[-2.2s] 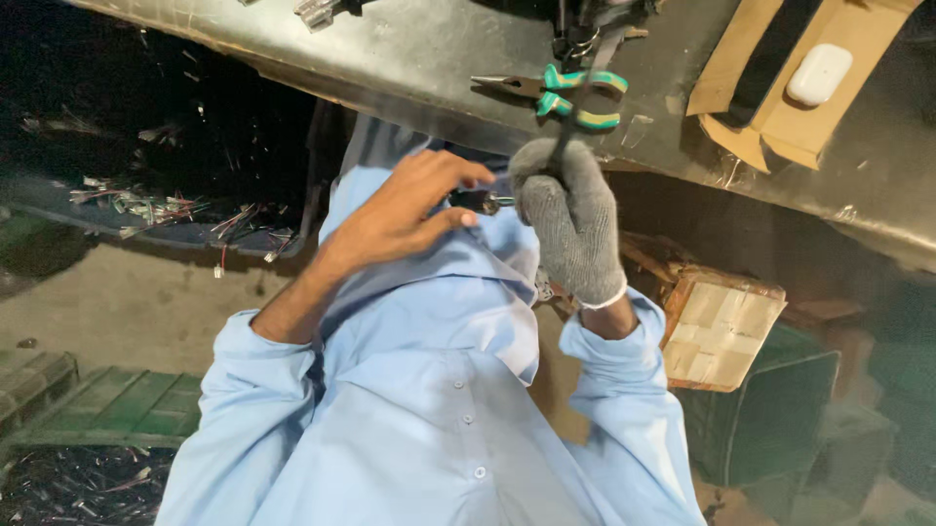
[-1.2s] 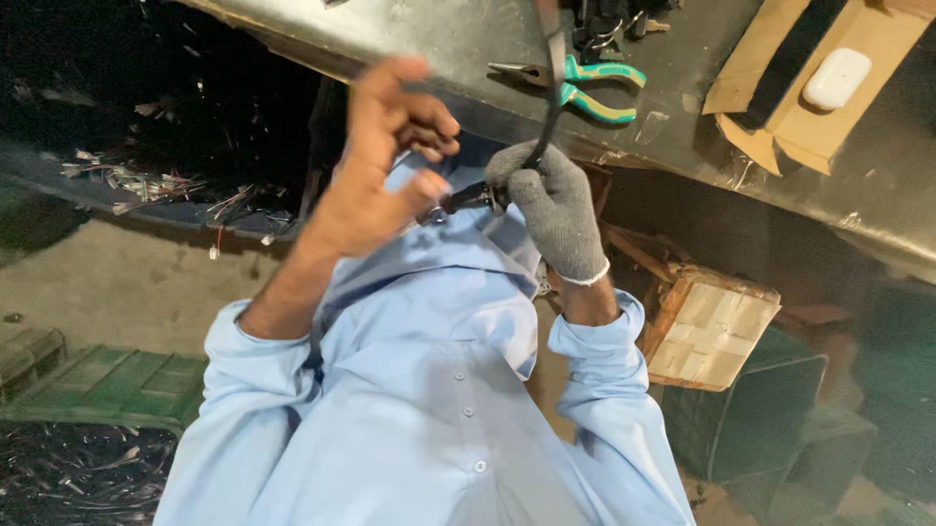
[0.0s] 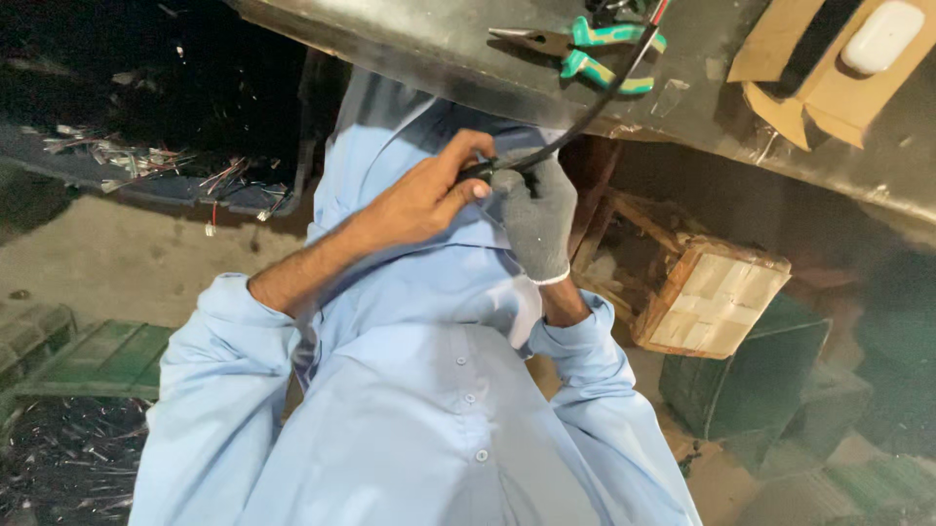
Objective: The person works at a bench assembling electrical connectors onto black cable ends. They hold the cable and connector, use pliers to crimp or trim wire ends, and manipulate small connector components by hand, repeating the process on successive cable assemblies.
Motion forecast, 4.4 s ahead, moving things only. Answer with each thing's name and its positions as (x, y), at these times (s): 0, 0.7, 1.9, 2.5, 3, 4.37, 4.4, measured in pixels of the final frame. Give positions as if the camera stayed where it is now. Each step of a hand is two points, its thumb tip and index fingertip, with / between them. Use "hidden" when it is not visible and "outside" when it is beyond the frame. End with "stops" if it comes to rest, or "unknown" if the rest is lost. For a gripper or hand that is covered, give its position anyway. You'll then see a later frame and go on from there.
green and yellow needle-nose pliers: (576, 50) (575, 44) (495, 194) (482, 187) (483, 173) (577, 62) (577, 62)
black cable with switch connector: (567, 137) (560, 104) (532, 110) (526, 99) (448, 90) hidden hidden
black cable with switch connector: hidden hidden hidden hidden hidden outside (536, 36)
left hand: (482, 183)/(485, 152) (462, 142)/(462, 108) (470, 183)/(450, 141) (457, 158)/(447, 121) (411, 170)/(372, 110) outside/(583, 16) outside/(583, 16)
right hand: (505, 172)/(506, 158) (524, 145)/(566, 96) (475, 199)/(495, 178) (459, 194)/(482, 176) (453, 184)/(472, 147) (615, 115)/(702, 6) (635, 146)/(732, 10)

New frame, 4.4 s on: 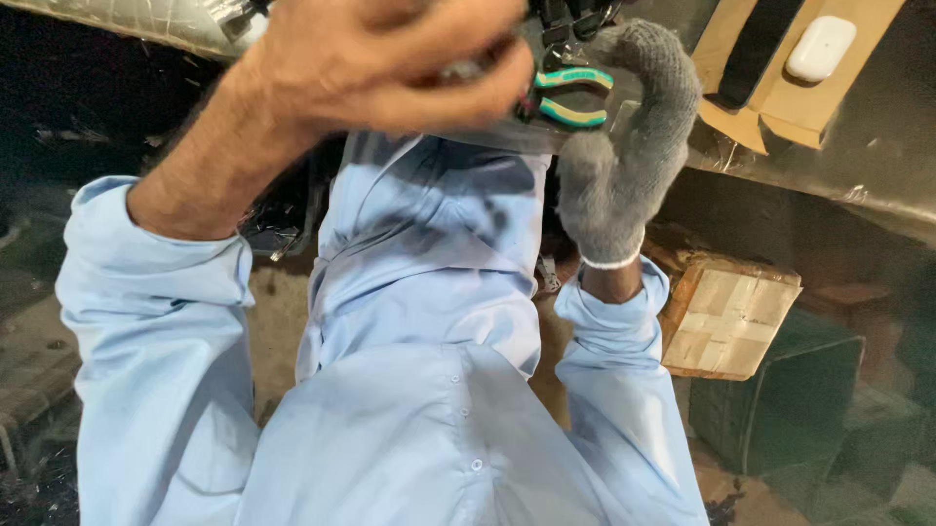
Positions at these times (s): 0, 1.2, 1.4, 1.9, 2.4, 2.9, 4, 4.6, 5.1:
black cable with switch connector: (475, 66) (576, 200) (527, 290) (554, 198) (548, 179) (525, 177) (468, 191) (426, 144) (557, 183)
left hand: (478, 28)/(512, 46) (458, 190)/(476, 161) (447, 180)/(463, 172) (459, 199)/(471, 184) (461, 188)/(451, 195) (438, 171)/(456, 192) (445, 205)/(422, 181) (247, 137)/(241, 74) (443, 210)/(436, 183)
right hand: (569, 151)/(639, 31) (600, 229)/(563, 212) (490, 280)/(501, 259) (464, 220)/(490, 161) (469, 213)/(474, 172) (496, 185)/(494, 165) (479, 203)/(475, 183) (473, 187)/(464, 175) (470, 205)/(471, 184)

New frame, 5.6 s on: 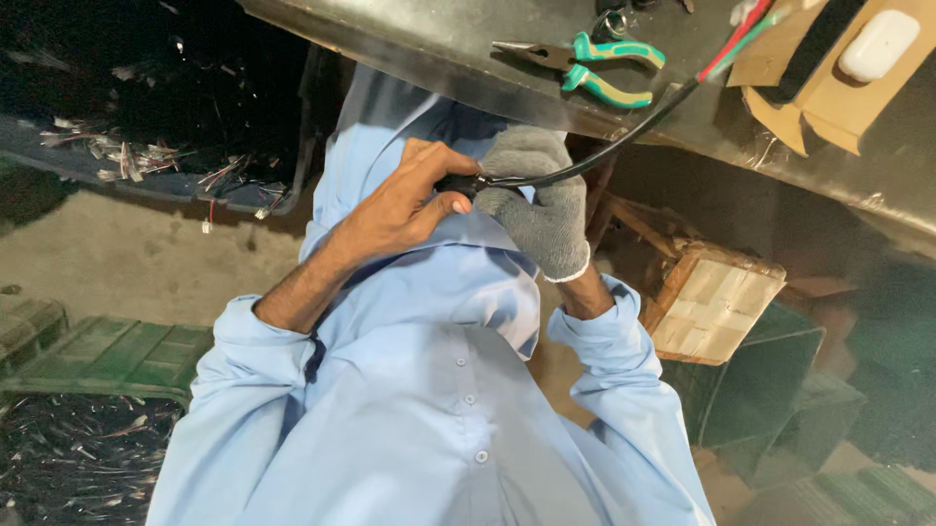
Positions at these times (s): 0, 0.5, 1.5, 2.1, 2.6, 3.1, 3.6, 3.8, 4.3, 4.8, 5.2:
green and yellow needle-nose pliers: (578, 63) (578, 63) (490, 189) (493, 171) (499, 184) (488, 184) (491, 184) (494, 184) (488, 173) (504, 173) (492, 165)
black cable with switch connector: (576, 169) (564, 145) (549, 123) (552, 152) (536, 113) (537, 102) (541, 108) (542, 114) (543, 104) (586, 142) (544, 111)
left hand: (465, 207)/(468, 170) (469, 187)/(475, 154) (467, 190)/(455, 154) (465, 202)/(456, 170) (466, 179)/(443, 135) (457, 168)/(436, 127) (458, 168)/(440, 127) (460, 173)/(442, 129) (463, 148)/(454, 109) (459, 171)/(467, 148) (481, 152)/(463, 111)
right hand: (480, 197)/(495, 169) (490, 177)/(497, 158) (470, 193)/(478, 168) (485, 180)/(484, 147) (479, 196)/(495, 171) (464, 193)/(488, 174) (467, 193)/(489, 171) (470, 194)/(493, 174) (465, 182)/(492, 162) (489, 181)/(489, 142) (467, 173)/(480, 154)

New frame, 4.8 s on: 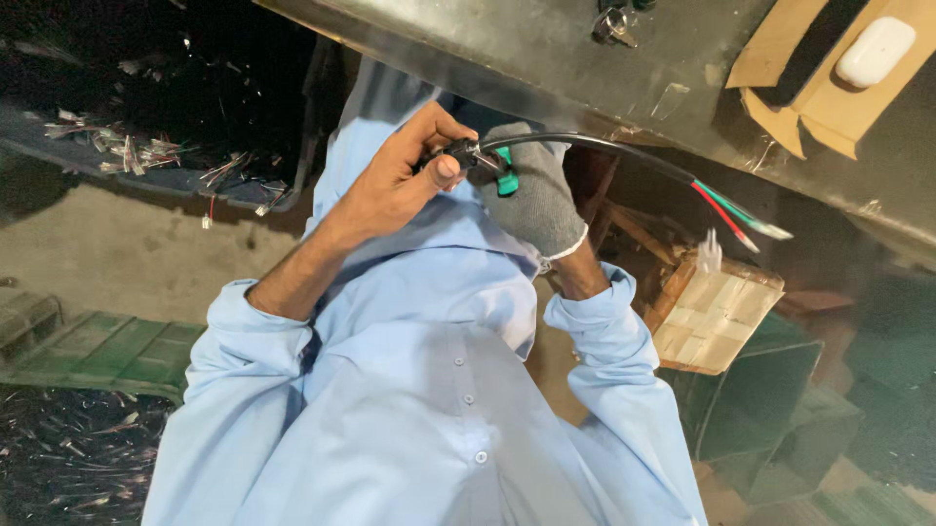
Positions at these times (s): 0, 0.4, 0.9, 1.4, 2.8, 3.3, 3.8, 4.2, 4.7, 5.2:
green and yellow needle-nose pliers: (503, 171) (492, 163) (556, 68) (581, 35) stops
black cable with switch connector: (585, 140) (544, 109) (103, 72) hidden hidden hidden hidden hidden hidden hidden
black cable with switch connector: hidden hidden hidden hidden (493, 159) (440, 123) (595, 134) (594, 143) (590, 156) (582, 160)
left hand: (459, 166)/(467, 144) (481, 148)/(464, 107) (289, 94)/(203, 65) unknown
right hand: (489, 179)/(489, 140) (467, 170)/(481, 152) (523, 91)/(558, 40) (629, 56)/(669, 19) (505, 188)/(509, 177) (493, 160)/(491, 137) (516, 158)/(509, 141) (503, 171)/(501, 144) (484, 192)/(501, 164) (486, 182)/(501, 164)

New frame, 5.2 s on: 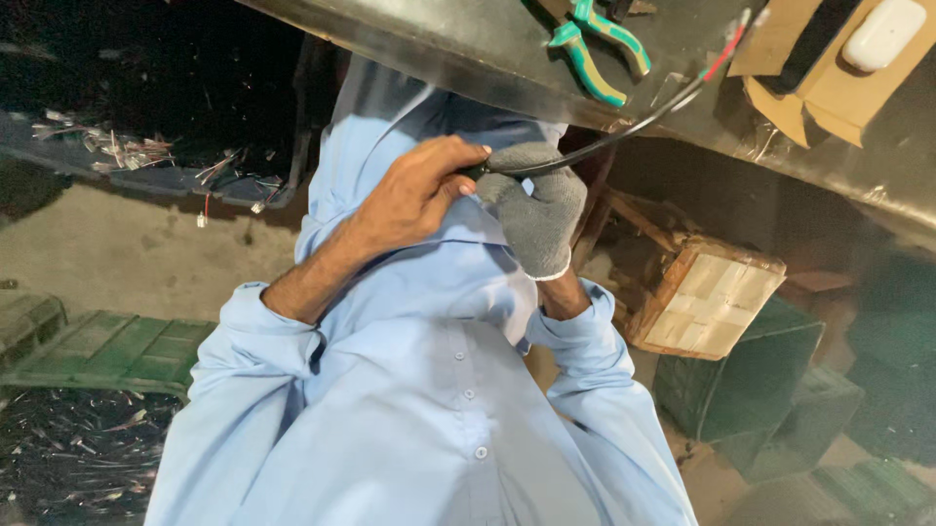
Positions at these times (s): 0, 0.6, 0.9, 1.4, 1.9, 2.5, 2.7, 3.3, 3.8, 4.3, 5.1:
green and yellow needle-nose pliers: (576, 26) (576, 26) (569, 132) (489, 170) (496, 165) (490, 192) (499, 184) (539, 181) (549, 186) (641, 35) (641, 35)
black cable with switch connector: (579, 153) (586, 98) (543, 58) (539, 103) (534, 108) (506, 85) (528, 108) (550, 179) (546, 171) (555, 124) (576, 120)
left hand: (465, 182)/(475, 153) (482, 149)/(489, 120) (470, 144)/(456, 65) (462, 186)/(453, 147) (455, 177)/(451, 152) (441, 157)/(436, 133) (450, 184)/(442, 142) (451, 232)/(457, 182) (450, 224)/(455, 173) (463, 198)/(456, 145) (481, 187)/(470, 144)
right hand: (482, 178)/(497, 159) (519, 136)/(534, 105) (535, 105)/(581, 87) (473, 176)/(479, 139) (480, 176)/(482, 149) (464, 199)/(484, 181) (478, 199)/(491, 165) (537, 178)/(539, 149) (545, 187)/(546, 157) (546, 141)/(573, 57) (654, 91)/(596, 87)

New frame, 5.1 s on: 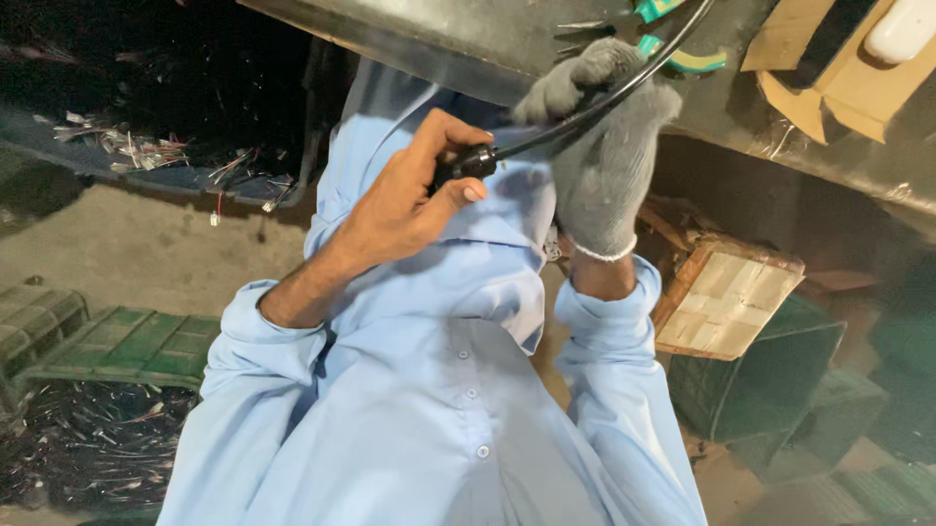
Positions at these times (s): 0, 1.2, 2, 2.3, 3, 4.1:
green and yellow needle-nose pliers: (649, 31) (510, 169) (495, 185) (487, 171) (499, 173) (538, 20)
black cable with switch connector: (582, 118) (552, 111) (539, 97) (540, 92) (545, 93) hidden
left hand: (485, 187)/(474, 143) (467, 184)/(459, 146) (465, 168)/(453, 123) (461, 152)/(455, 113) (472, 161)/(460, 119) outside
right hand: (662, 88)/(603, 83) (488, 183)/(496, 150) (467, 191)/(487, 178) (462, 181)/(483, 162) (476, 182)/(492, 157) outside

